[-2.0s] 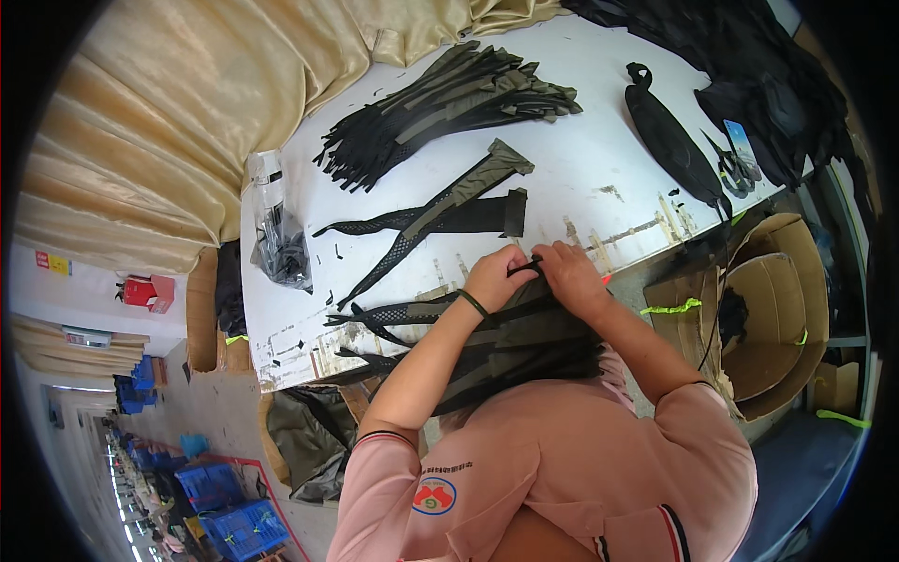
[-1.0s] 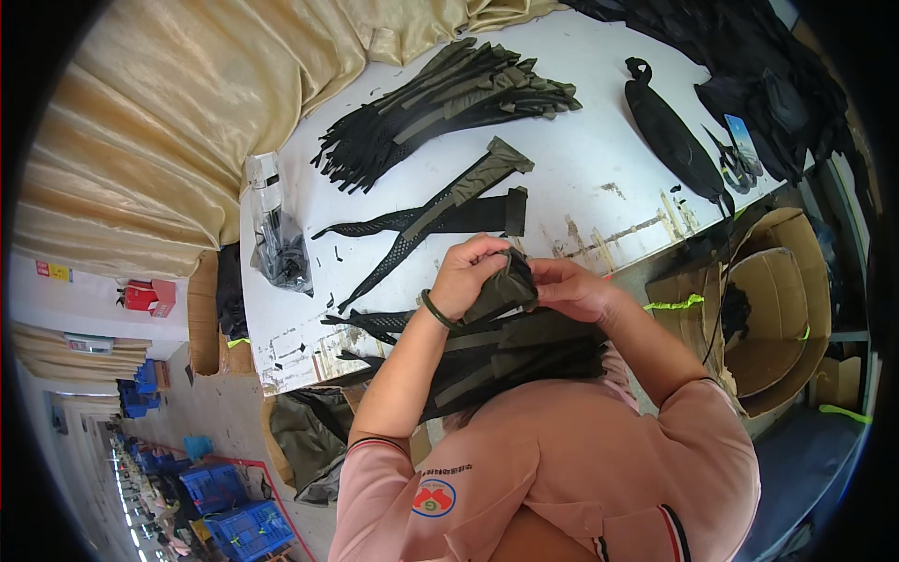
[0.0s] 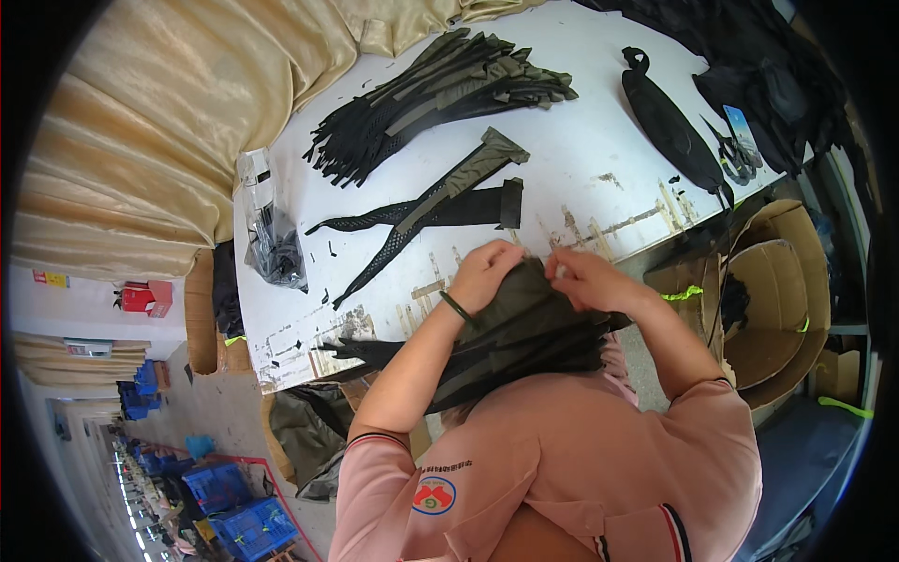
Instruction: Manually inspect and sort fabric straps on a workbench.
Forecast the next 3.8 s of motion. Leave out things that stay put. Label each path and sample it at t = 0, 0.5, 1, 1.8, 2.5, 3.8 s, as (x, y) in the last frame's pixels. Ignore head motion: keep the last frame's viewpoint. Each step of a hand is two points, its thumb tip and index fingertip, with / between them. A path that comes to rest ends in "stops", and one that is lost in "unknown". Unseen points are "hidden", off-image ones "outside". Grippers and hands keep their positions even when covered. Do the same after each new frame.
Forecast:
olive and black mesh strap: (434, 200) (433, 202) (421, 300) (436, 297) (469, 311) (485, 314)
left hand: (516, 251)/(514, 250) (417, 229)/(417, 219) (496, 260)/(490, 246) (526, 286)/(513, 283) (501, 270)/(510, 262) (520, 264)/(526, 260)
right hand: (557, 284)/(558, 273) (548, 266)/(549, 250) (531, 249)/(538, 228) (532, 247)/(540, 252) (529, 286)/(503, 279) (575, 223)/(573, 214)

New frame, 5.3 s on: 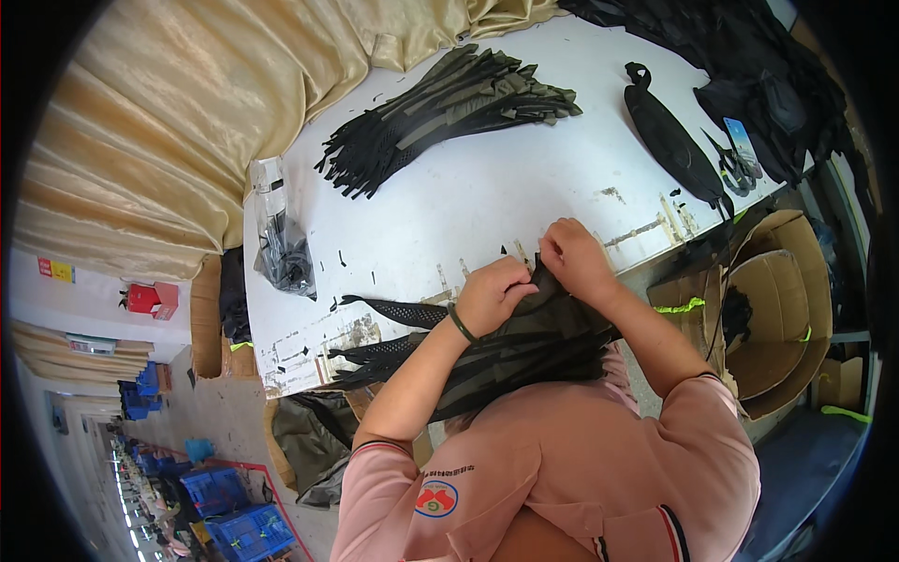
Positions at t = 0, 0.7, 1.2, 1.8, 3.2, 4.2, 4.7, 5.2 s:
olive and black mesh strap: (438, 315) (475, 313) (479, 306) (480, 315) hidden hidden hidden hidden
bundle of olive and black straps: (499, 357) (499, 357) (499, 357) (499, 357) (481, 377) (455, 162) (468, 189) (468, 189)
left hand: (533, 289)/(523, 285) (512, 272)/(523, 269) (507, 268)/(515, 255) (492, 274)/(493, 269) (501, 386)/(512, 358) (426, 173)/(417, 154) (460, 199)/(435, 171) (291, 303)/(275, 279)
right hand: (542, 244)/(554, 248) (537, 286)/(519, 283) (541, 275)/(537, 269) (559, 283)/(554, 263) (519, 400)/(479, 349) (423, 118)/(420, 95) (430, 140)/(431, 112) (423, 182)/(410, 148)

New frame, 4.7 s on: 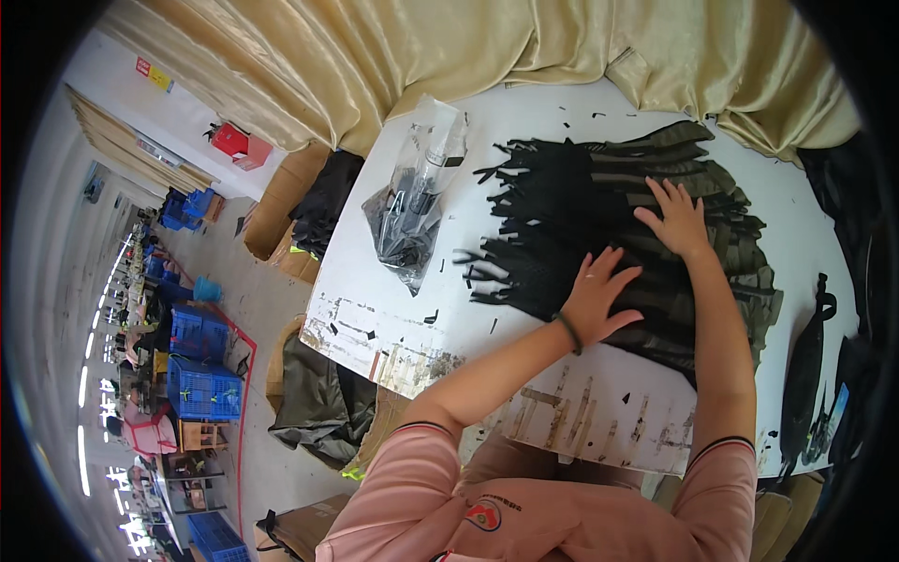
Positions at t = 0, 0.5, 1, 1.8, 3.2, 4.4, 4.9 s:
clear plastic bag of buckles: (412, 208) (413, 208) (387, 296) (381, 302) (377, 337) stops
left hand: (634, 314)/(632, 267) (384, 264)/(382, 230) (347, 299)/(348, 304) (329, 220)/(324, 230) (469, 324)/(450, 301) (519, 390)/(516, 379) (520, 388)/(519, 384)
right hand: (639, 215)/(654, 182) (616, 273)/(629, 228) (415, 356)/(388, 314) (448, 377)/(451, 375) (653, 356)/(674, 318) (538, 396)/(537, 380) (526, 402)/(526, 393)

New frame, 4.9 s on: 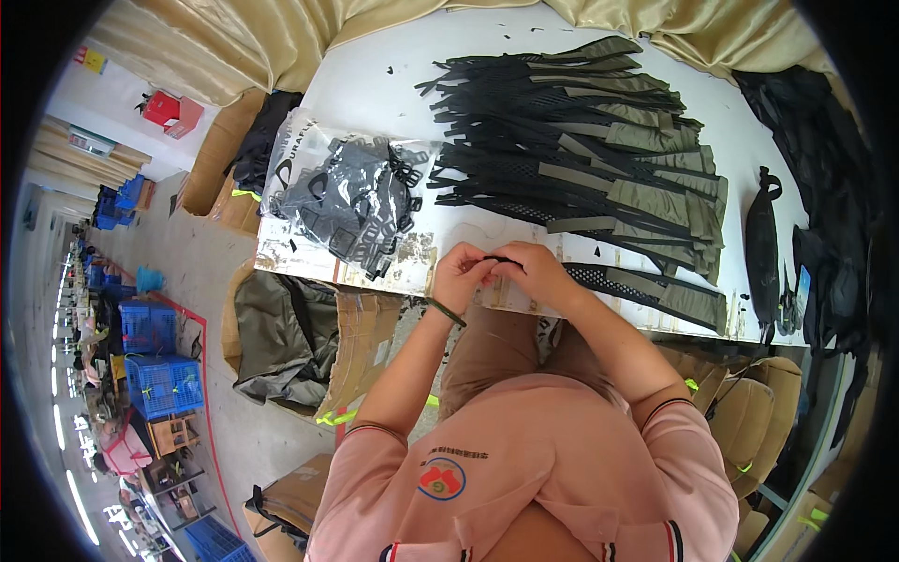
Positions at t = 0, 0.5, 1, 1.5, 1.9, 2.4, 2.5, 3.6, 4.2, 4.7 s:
olive and black mesh strap: (615, 282) (619, 286) (625, 287) (635, 301) (633, 301) (631, 304) (630, 304) (625, 291) (626, 294) (594, 294)
black plastic buckle: hidden (412, 203) (420, 201) (511, 257) (508, 271) (503, 278) (506, 276) (523, 269) (523, 283) (508, 229)
left hand: (489, 262)/(488, 258) (421, 215)/(410, 196) (433, 209)/(427, 199) (505, 262)/(512, 244) (503, 268)/(509, 258) (497, 272)/(507, 263) (499, 272)/(508, 262) (513, 267)/(510, 263) (526, 296)/(523, 277) (479, 329)/(475, 322)
right hand: (500, 272)/(497, 265) (501, 272)/(498, 268) (504, 259)/(503, 257) (528, 258)/(523, 262) (522, 279)/(516, 275) (519, 288)/(515, 281) (519, 287)/(515, 281) (523, 286)/(534, 268) (530, 267)/(527, 269) (573, 210)/(573, 209)

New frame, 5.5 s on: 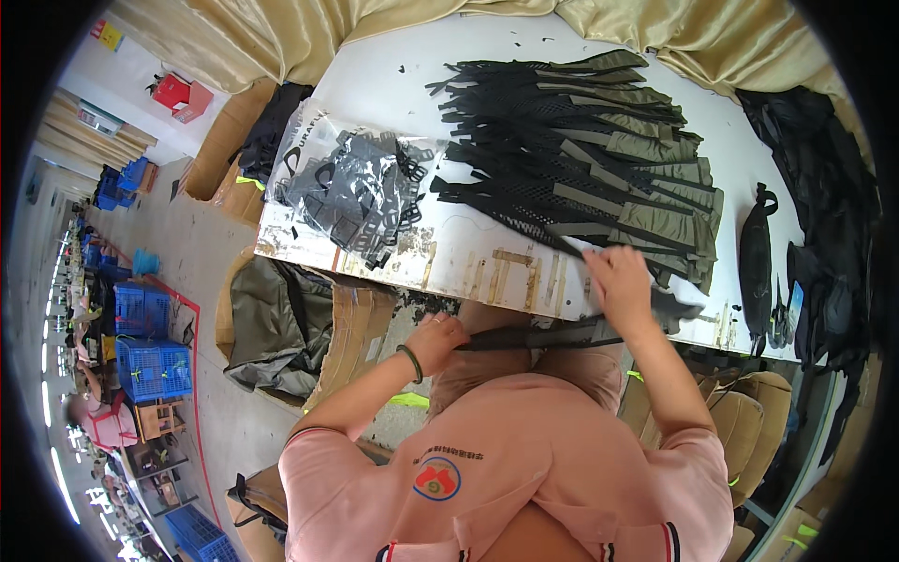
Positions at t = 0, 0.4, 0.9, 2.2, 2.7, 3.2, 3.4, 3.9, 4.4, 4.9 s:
olive and black mesh strap: (569, 246) (562, 288) (583, 284) (603, 287) (613, 292) stops
black plastic buckle: hidden hidden hidden (434, 202) (435, 213) (487, 254) (491, 259) (499, 261) (499, 267) (504, 267)
left hand: (467, 344)/(475, 335) (510, 260)/(517, 262) (473, 250)/(475, 251) (435, 211)/(423, 196) (448, 224)/(433, 216) (473, 243)/(483, 249) (480, 248)/(491, 256) (487, 252)/(497, 264) stops
right hand: (596, 270)/(591, 255) (599, 323)/(583, 306) (628, 313)/(616, 299) (483, 267)/(482, 262) (488, 264)/(486, 259) (505, 267)/(495, 260) (506, 270)/(496, 263) (512, 267)/(511, 261) (511, 279)/(507, 270) (512, 278)/(510, 268)

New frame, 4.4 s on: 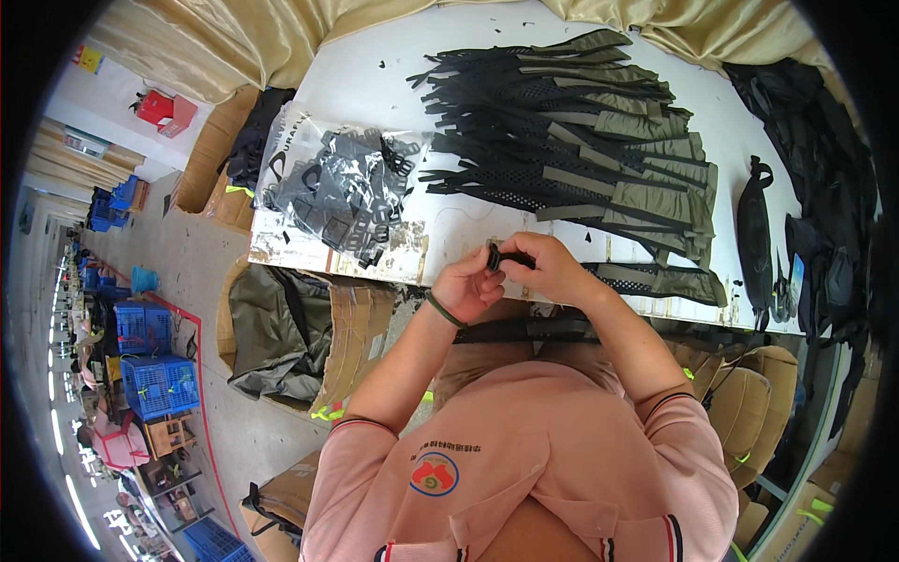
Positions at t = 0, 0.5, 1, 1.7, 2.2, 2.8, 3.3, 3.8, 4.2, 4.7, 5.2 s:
olive and black mesh strap: (614, 278) (612, 279) (606, 269) (607, 270) (553, 315) (533, 326) stops
olive and black mesh strap: hidden hidden hidden hidden (575, 210) (575, 261) (601, 275) (603, 273) (607, 280) (613, 282) (615, 281)
black plastic buckle: hidden hidden hidden hidden hidden hidden (397, 223) (417, 221) (454, 236) (482, 249) (487, 261)
left hand: (480, 246)/(493, 256) (483, 241)/(494, 250) (491, 241)/(487, 245) (512, 278)/(508, 257) (463, 318)/(457, 306) (458, 229)/(461, 229) (413, 228)/(398, 219) (425, 230)/(413, 212) (444, 229)/(444, 233) (470, 237)/(479, 240) (478, 249)/(489, 252)
right hand: (506, 268)/(501, 259) (506, 267)/(503, 257) (504, 268)/(510, 255) (516, 248)/(511, 252) (606, 210)/(602, 185) (619, 285)/(619, 272) (488, 255)/(485, 247) (482, 254)/(481, 249) (489, 244)/(484, 246) (499, 255)/(491, 258) (503, 271)/(498, 266)

